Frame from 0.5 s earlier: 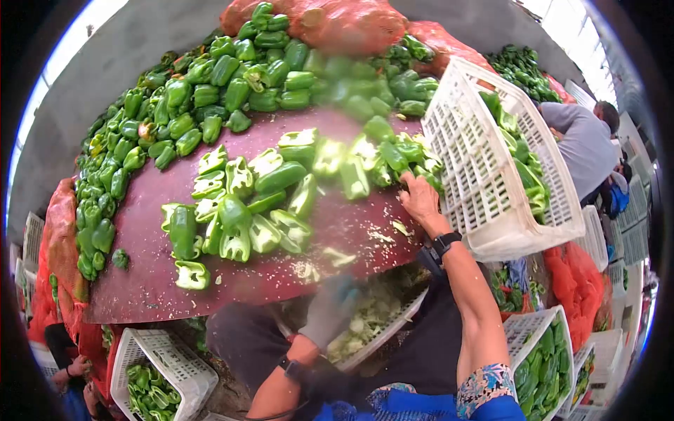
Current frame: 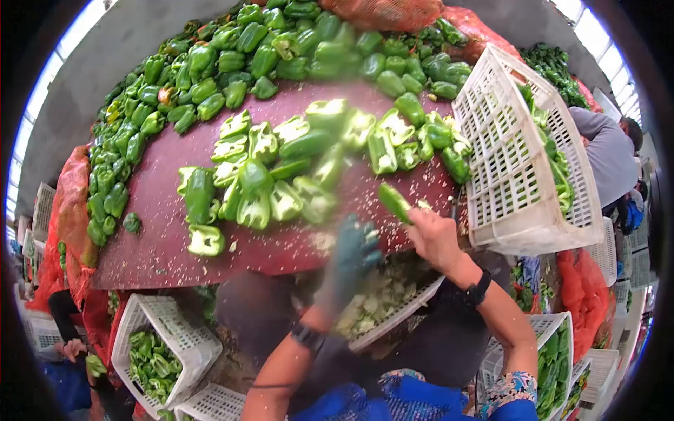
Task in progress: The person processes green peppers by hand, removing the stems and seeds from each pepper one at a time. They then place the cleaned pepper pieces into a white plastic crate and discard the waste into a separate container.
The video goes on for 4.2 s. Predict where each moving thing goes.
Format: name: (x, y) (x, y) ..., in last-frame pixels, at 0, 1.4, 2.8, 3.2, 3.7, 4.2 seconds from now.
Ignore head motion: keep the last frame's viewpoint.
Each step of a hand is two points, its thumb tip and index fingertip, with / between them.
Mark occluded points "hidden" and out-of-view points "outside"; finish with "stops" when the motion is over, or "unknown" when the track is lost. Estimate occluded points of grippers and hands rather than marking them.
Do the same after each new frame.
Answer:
green pepper half: (396, 203) (328, 267) (349, 271) (574, 165) hidden hidden
green pepper half: (455, 165) (455, 165) (455, 165) (455, 165) (452, 161) (386, 213)
left hand: (364, 243)/(363, 223) (344, 267)/(321, 234) (336, 269)/(349, 238) (332, 262)/(346, 239) (350, 247)/(356, 235) (358, 241)/(356, 217)
right hand: (410, 226)/(411, 217) (367, 267)/(372, 264) (362, 264)/(362, 250) (587, 168)/(595, 160) (452, 178)/(462, 158) (394, 233)/(401, 208)

